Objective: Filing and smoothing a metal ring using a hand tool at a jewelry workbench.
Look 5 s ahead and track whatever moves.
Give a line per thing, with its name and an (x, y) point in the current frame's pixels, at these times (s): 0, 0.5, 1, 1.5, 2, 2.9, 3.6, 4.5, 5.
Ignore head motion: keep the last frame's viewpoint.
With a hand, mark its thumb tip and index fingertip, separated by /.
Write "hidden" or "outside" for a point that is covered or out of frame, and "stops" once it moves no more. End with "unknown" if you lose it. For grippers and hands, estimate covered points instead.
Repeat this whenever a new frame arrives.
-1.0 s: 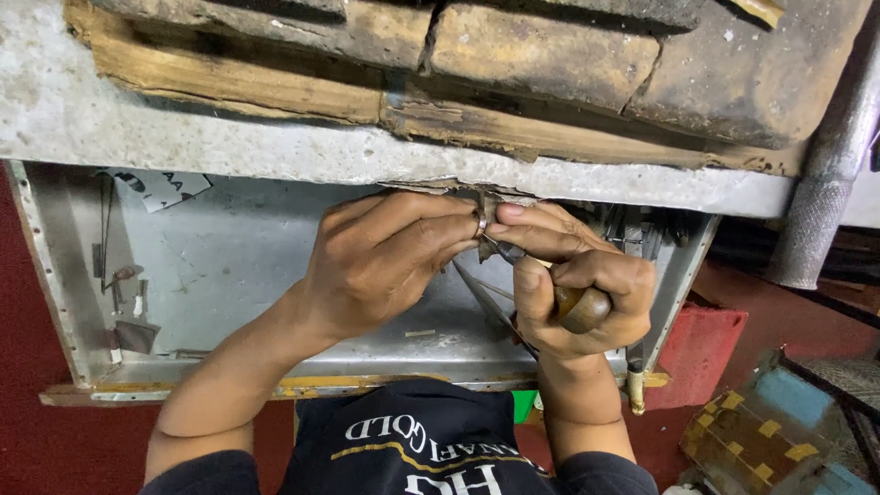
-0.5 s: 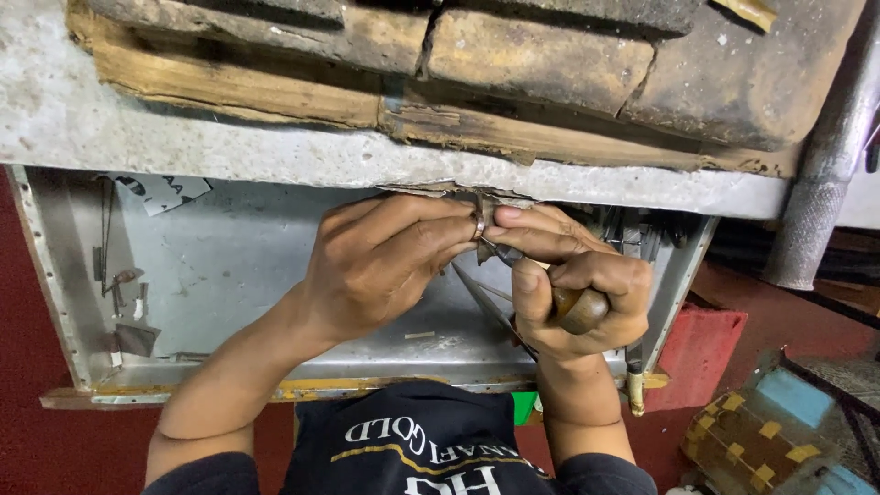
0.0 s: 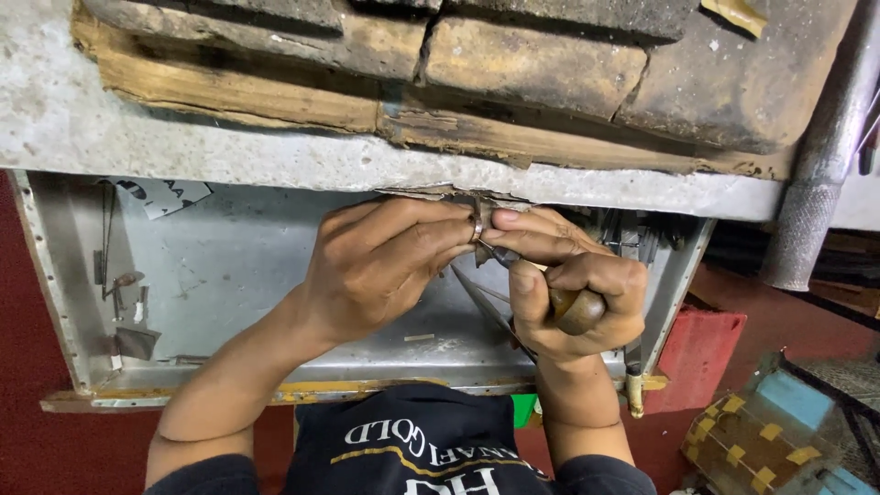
wooden-handled hand tool: (553, 292) (554, 291) (552, 291) (551, 291) (557, 291) (554, 292) (583, 290) (594, 304) (592, 309)
right hand: (525, 266)/(562, 279) (524, 263)/(563, 279) (521, 268)/(562, 276) (521, 269)/(562, 276) (531, 262)/(570, 276) (524, 260)/(565, 280) (555, 264)/(584, 271) (555, 290)/(561, 246) (538, 273)/(584, 270)

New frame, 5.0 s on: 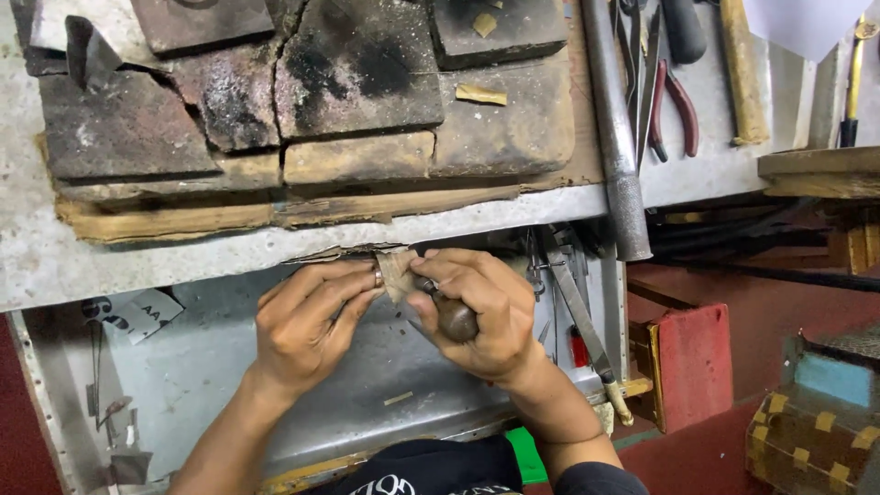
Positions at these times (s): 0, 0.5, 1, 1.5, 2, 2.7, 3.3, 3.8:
right hand: (399, 293)/(433, 282) (407, 283)/(435, 280) (409, 283)/(440, 279) (407, 283)/(438, 282) (410, 283)/(441, 282) (412, 283)/(443, 282) (413, 284)/(444, 283) (416, 290)/(447, 281)

